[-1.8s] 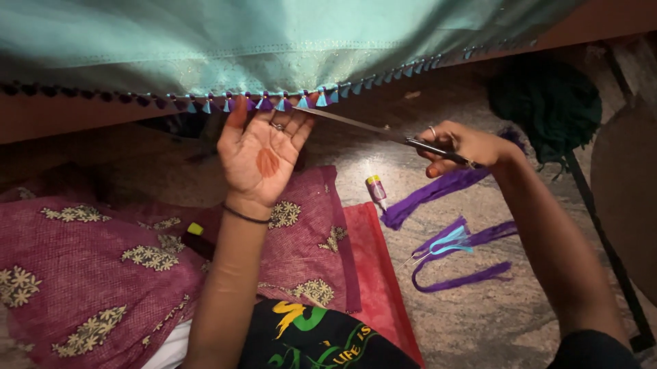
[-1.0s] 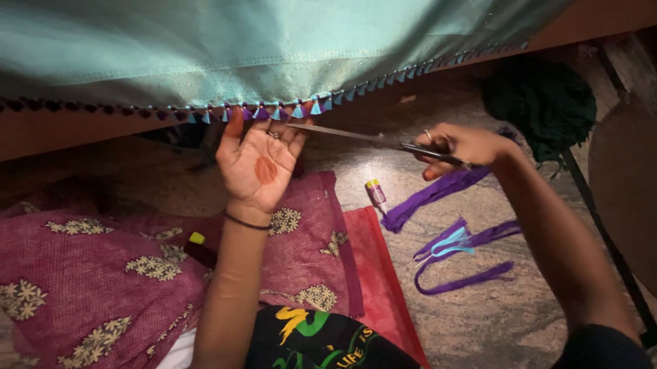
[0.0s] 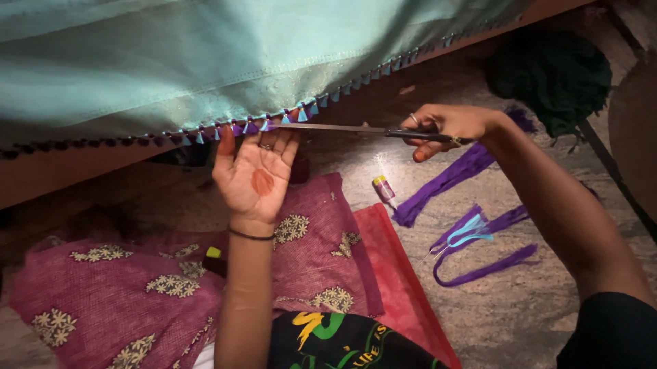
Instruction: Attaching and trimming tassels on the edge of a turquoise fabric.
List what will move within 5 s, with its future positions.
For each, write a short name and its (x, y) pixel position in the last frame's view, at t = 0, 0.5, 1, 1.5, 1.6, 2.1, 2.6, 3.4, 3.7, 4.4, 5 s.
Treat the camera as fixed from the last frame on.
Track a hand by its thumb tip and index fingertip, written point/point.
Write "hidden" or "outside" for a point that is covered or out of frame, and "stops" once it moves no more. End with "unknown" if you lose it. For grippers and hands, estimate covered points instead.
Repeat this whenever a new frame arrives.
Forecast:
black-handled scissors: (374, 130) (384, 141) (381, 128) (373, 130) (373, 130) (386, 141) (380, 133) (387, 155) (373, 205) (313, 294) (316, 297)
turquoise fabric with tassels: (251, 62) (249, 65) (252, 66) (251, 69) (251, 70) (247, 70) (249, 71) (248, 71) (234, 76) (201, 86) (203, 92)
left hand: (221, 133)/(262, 120) (216, 132)/(257, 121) (220, 134)/(260, 121) (219, 135)/(264, 113) (220, 135)/(264, 115) (218, 134)/(259, 122) (224, 135)/(267, 121) (217, 136)/(260, 121) (253, 140)/(257, 122) (227, 140)/(244, 124) (185, 147)/(232, 127)
right hand: (417, 163)/(428, 149) (433, 168)/(443, 154) (425, 161)/(435, 147) (418, 162)/(430, 147) (418, 163)/(431, 148) (431, 172)/(441, 156) (426, 170)/(434, 154) (435, 190)/(440, 174) (396, 234)/(401, 225) (346, 308)/(344, 297) (310, 265)/(305, 252)

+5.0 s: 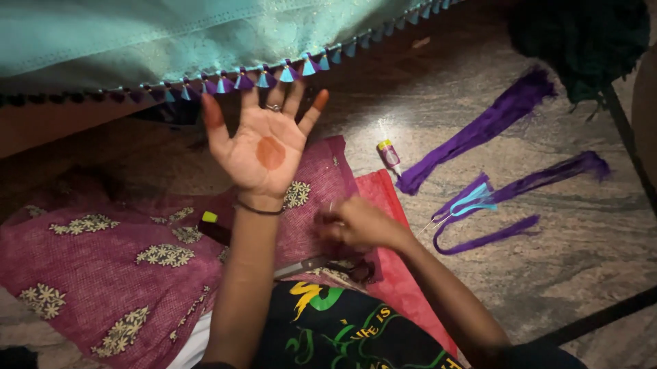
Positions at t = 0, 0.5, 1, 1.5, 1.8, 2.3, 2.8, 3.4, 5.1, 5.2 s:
glue bottle with yellow base: (389, 155) (389, 155) (389, 155) (389, 155) (389, 155) (389, 155) (389, 155) (389, 155) hidden (400, 137)
turquoise fabric with tassels: (221, 39) (247, 31) (254, 17) outside outside outside (125, 12) (118, 11) outside outside
left hand: (201, 101)/(252, 82) (216, 97)/(270, 83) (183, 106)/(230, 68) (172, 119)/(217, 79) (132, 126)/(180, 94) (63, 149)/(109, 120) (7, 158)/(49, 126) outside unknown
right hand: (322, 235)/(318, 222) (371, 59)/(352, 73) (407, 49)/(385, 59) (384, 68)/(361, 65) (371, 75)/(347, 78) (346, 88)/(314, 89) (297, 88)/(263, 88) (278, 92)/(244, 92) (399, 118)/(399, 113) (404, 133)/(407, 128)

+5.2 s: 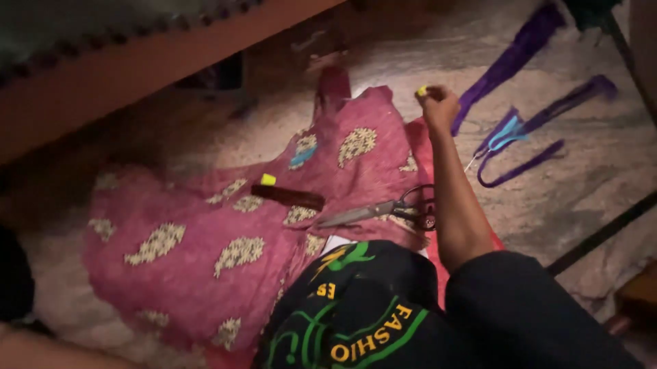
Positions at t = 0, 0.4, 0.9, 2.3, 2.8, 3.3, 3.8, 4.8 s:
glue bottle with yellow base: (425, 94) (419, 119) (354, 75) outside outside outside outside outside
turquoise fabric with tassels: (82, 31) (82, 31) (82, 31) outside outside outside outside outside
right hand: (426, 91)/(429, 85) (416, 121)/(425, 120) (341, 81)/(348, 70) outside outside outside outside outside

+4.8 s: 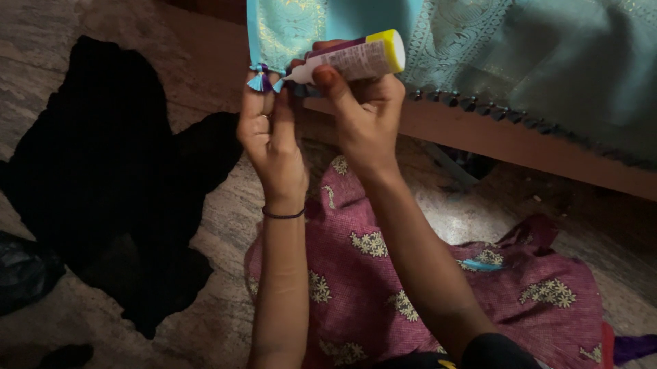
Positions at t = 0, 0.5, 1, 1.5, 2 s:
glue bottle with yellow base: (349, 60) (366, 63) (349, 69) (386, 63) (357, 74)
left hand: (285, 93)/(273, 61) (274, 93)/(271, 72) (276, 90)/(275, 71) (296, 100)/(305, 83) (301, 101)/(304, 77)
right hand: (324, 73)/(319, 49) (336, 76)/(335, 56) (322, 82)/(323, 64) (366, 73)/(362, 58) (327, 86)/(329, 68)

